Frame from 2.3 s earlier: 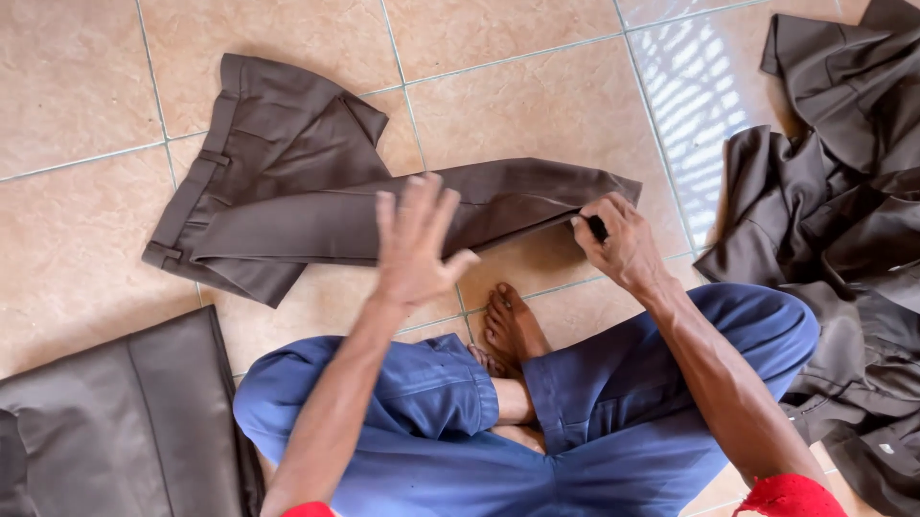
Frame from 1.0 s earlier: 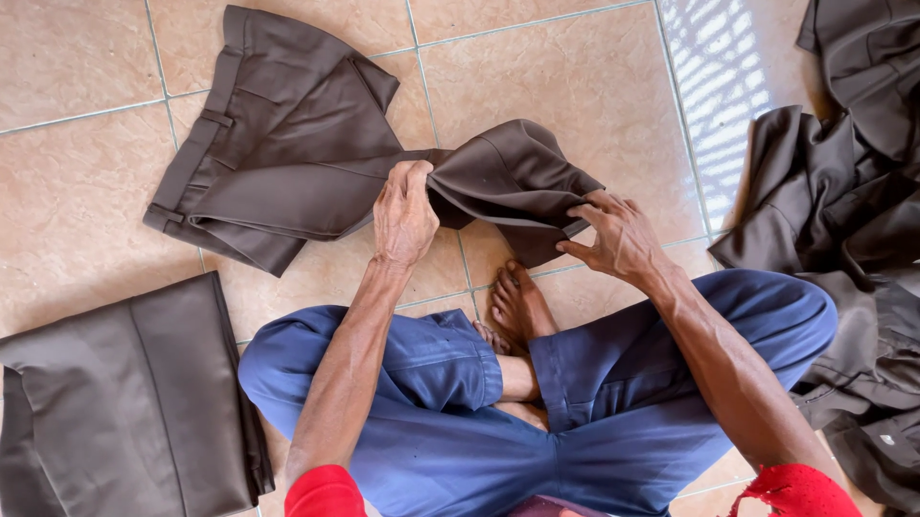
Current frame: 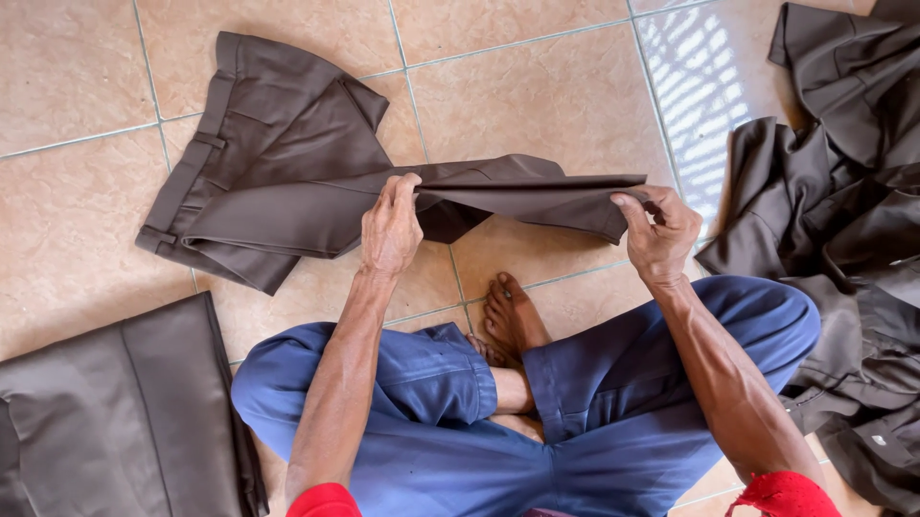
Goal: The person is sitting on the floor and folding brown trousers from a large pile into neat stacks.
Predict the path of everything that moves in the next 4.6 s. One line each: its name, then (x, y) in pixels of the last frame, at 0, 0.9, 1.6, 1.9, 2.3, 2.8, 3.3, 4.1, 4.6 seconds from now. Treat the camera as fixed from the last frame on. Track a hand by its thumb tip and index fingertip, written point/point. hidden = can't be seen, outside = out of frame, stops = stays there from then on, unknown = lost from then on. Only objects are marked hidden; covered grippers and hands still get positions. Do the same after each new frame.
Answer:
brown trousers: (352, 194) (374, 202) (413, 218) (412, 218) (429, 186) (431, 74) (407, 153) (412, 156) (438, 200)
left hand: (413, 192)/(419, 177) (446, 226)/(450, 208) (479, 296)/(478, 278) (474, 278)/(476, 263) (383, 168)/(396, 153) (354, 115)/(361, 106) (387, 235)/(398, 228) (463, 239)/(470, 219) (552, 265)/(552, 252)
right hand: (613, 195)/(627, 197) (659, 207)/(669, 187) (738, 201)/(758, 195) (739, 196)/(759, 193) (737, 141)/(755, 137) (779, 73)/(804, 64) (655, 220)/(647, 208) (634, 180)/(646, 184) (780, 156)/(769, 137)

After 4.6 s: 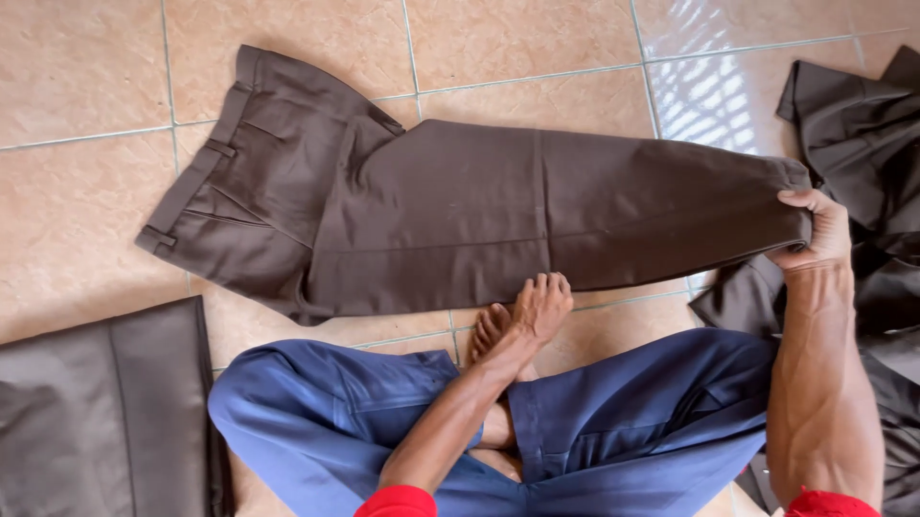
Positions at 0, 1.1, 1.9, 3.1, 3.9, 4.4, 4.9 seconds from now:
brown trousers: (446, 215) (368, 216) (420, 213) (428, 194) (431, 192) (429, 199) (422, 190)
left hand: (554, 288)/(555, 275) (562, 304)/(555, 308) (317, 220)/(307, 216) (413, 229)/(392, 199) (337, 216)/(299, 205) (487, 262)/(476, 222) (463, 253)/(444, 253)
right hand: (790, 199)/(779, 179) (558, 217)/(572, 215) (629, 224)/(636, 236) (634, 224)/(647, 225) (569, 231)/(593, 202) (571, 227)/(596, 201) (621, 239)/(645, 234)

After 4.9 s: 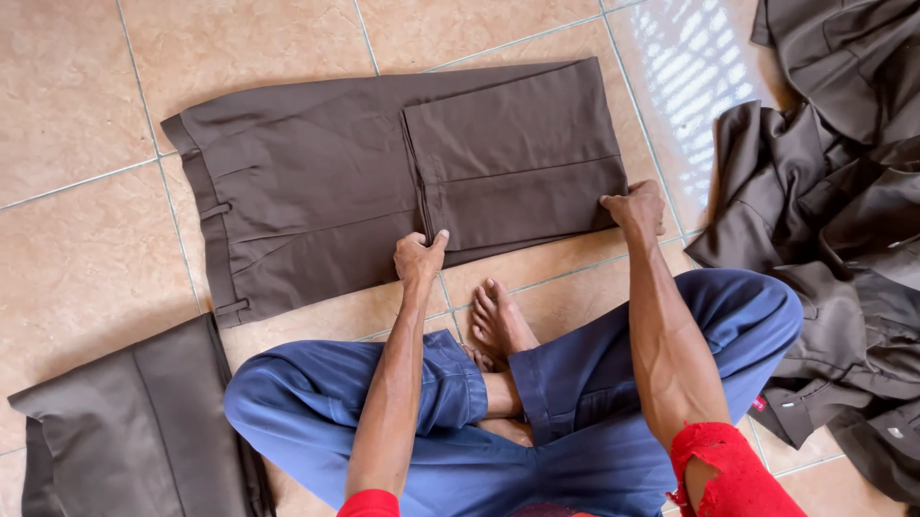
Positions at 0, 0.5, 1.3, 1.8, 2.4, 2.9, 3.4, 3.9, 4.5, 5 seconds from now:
brown trousers: (395, 180) (398, 177) (392, 174) (384, 176) (384, 176) (377, 182) (384, 187) (403, 175) (399, 170) (377, 172)
left hand: (445, 236)/(427, 239) (441, 257)/(432, 262) (459, 222)/(444, 188) (459, 223)/(445, 187) (464, 222)/(447, 184) (462, 221)/(444, 183) (461, 223)/(444, 187) (489, 261)/(457, 228) (493, 255)/(480, 237) (478, 243)/(484, 245)
right hand: (603, 199)/(627, 190) (621, 200)/(633, 201) (566, 167)/(588, 139) (543, 132)/(562, 97) (515, 126)/(531, 85) (523, 110)/(545, 79) (592, 161)/(615, 156) (606, 140)/(623, 140) (420, 123)/(425, 87) (399, 218)/(407, 193)

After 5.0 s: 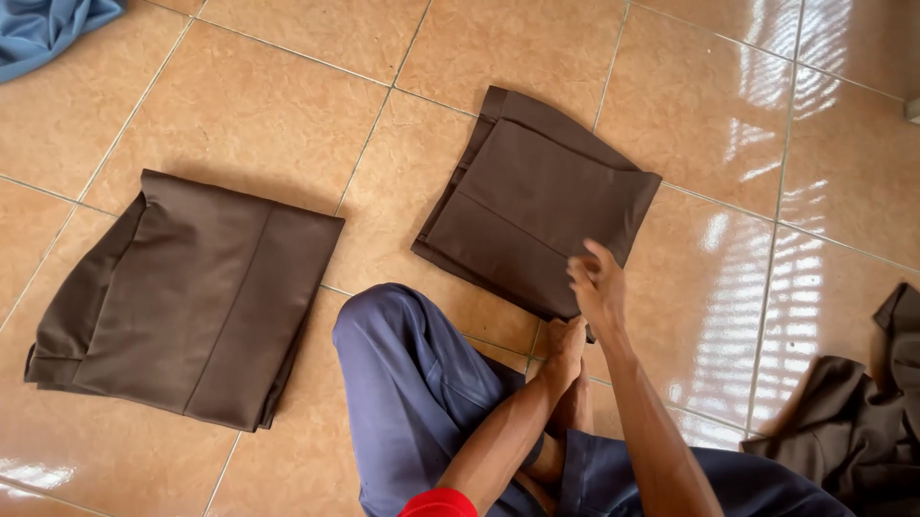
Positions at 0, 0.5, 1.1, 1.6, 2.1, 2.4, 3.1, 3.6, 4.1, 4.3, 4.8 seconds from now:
brown trousers: (535, 204) (556, 217) (551, 206) (541, 205) (563, 228) (583, 222) (572, 216) stops
left hand: (578, 319)/(577, 324) (475, 238)/(466, 239) (435, 231)/(431, 229) (422, 235)/(401, 228) (454, 254)/(436, 231) (577, 281)/(582, 247) (604, 307)/(603, 268) (611, 304)/(603, 268) (608, 303)/(603, 266) (608, 302)/(603, 267) (489, 234)/(451, 221)
right hand: (573, 262)/(588, 246) (604, 324)/(620, 323) (603, 314)/(608, 308) (594, 317)/(599, 314) (609, 341)/(611, 344) (638, 309)/(658, 291) (631, 239)/(657, 222) (667, 192)/(694, 185) (708, 222)/(720, 218) (676, 274)/(693, 267) (618, 316)/(626, 317)

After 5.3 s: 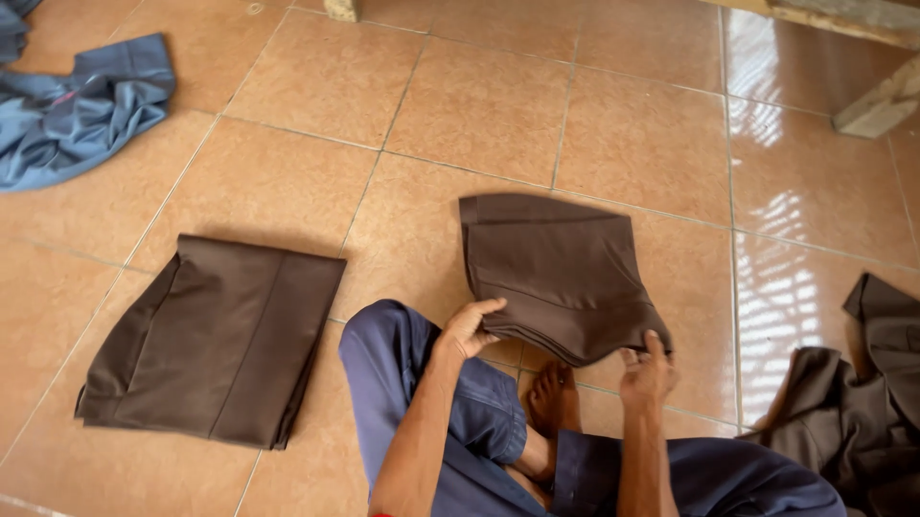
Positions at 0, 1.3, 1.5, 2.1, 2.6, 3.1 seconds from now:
brown trousers: (555, 276) (194, 329) (197, 336) (194, 339) (194, 339) hidden
left hand: (503, 299)/(496, 307) (224, 419)/(230, 424) (225, 420)/(226, 432) (225, 447)/(234, 442) (495, 388)/(490, 376) (506, 403)/(496, 394)
right hand: (650, 332)/(659, 336) (378, 273)/(394, 274) (469, 310)/(472, 310) (563, 352)/(558, 347) (535, 370)/(534, 358) (857, 463)/(844, 454)

